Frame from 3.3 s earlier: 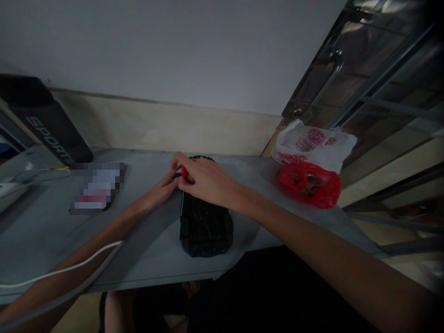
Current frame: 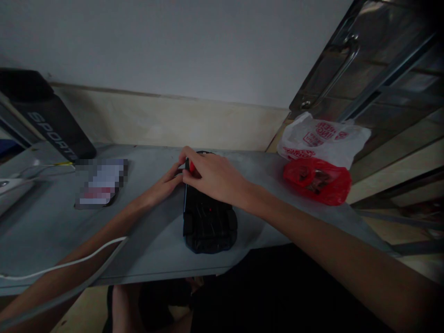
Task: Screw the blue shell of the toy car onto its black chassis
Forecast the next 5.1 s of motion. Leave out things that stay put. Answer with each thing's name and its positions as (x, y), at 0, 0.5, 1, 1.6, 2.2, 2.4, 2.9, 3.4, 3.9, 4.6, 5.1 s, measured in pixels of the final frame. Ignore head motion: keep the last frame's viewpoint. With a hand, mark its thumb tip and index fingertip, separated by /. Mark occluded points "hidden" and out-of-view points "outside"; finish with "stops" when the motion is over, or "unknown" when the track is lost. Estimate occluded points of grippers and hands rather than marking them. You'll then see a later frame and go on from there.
right hand: (186, 174)/(181, 165) (185, 173)/(180, 166) (187, 177)/(180, 167) (189, 176)/(184, 168) (184, 173)/(182, 166) (186, 175)/(180, 165) (188, 177)/(177, 168) (189, 172)/(182, 165) (195, 175)/(186, 174) (183, 166)/(180, 167) (190, 171)/(180, 168)

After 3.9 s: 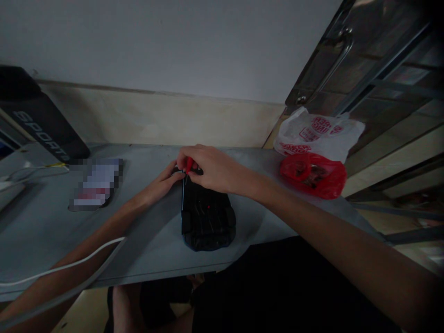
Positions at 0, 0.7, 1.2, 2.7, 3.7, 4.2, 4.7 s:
red-handled screwdriver: (189, 166) (186, 164) (188, 165) (194, 165) (236, 178) (234, 183) (234, 183)
left hand: (186, 173)/(191, 164) (186, 172)/(189, 160) (186, 173)/(189, 161) (187, 173)/(189, 158) (186, 174)/(186, 157) stops
right hand: (191, 173)/(182, 172) (180, 163)/(176, 165) (187, 169)/(176, 166) (197, 174)/(188, 171) (234, 178)/(231, 170) (219, 160)/(218, 163) unknown

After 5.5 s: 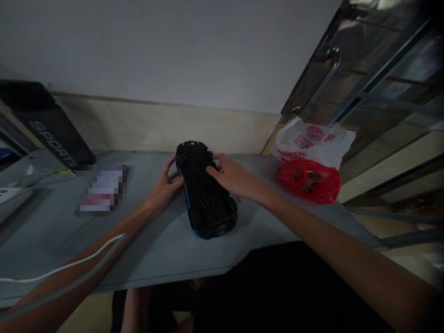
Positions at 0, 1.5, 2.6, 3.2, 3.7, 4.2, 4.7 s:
black toy car chassis: (205, 189) hidden (247, 178) stops
blue toy car shell: (186, 192) (200, 197) stops
left hand: (190, 176)/(178, 157) (188, 172)/(181, 157) (186, 169)/(183, 161) (188, 173)/(189, 161) stops

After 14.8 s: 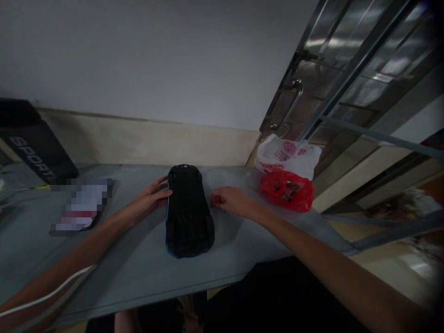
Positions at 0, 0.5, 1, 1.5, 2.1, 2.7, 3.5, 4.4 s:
right hand: (217, 205)/(214, 206) (215, 206)/(213, 208) (208, 193)/(208, 197) (204, 194)/(204, 196) (214, 184)/(213, 184) (240, 195)/(240, 196) (180, 195)/(182, 197) (182, 177)/(179, 177)

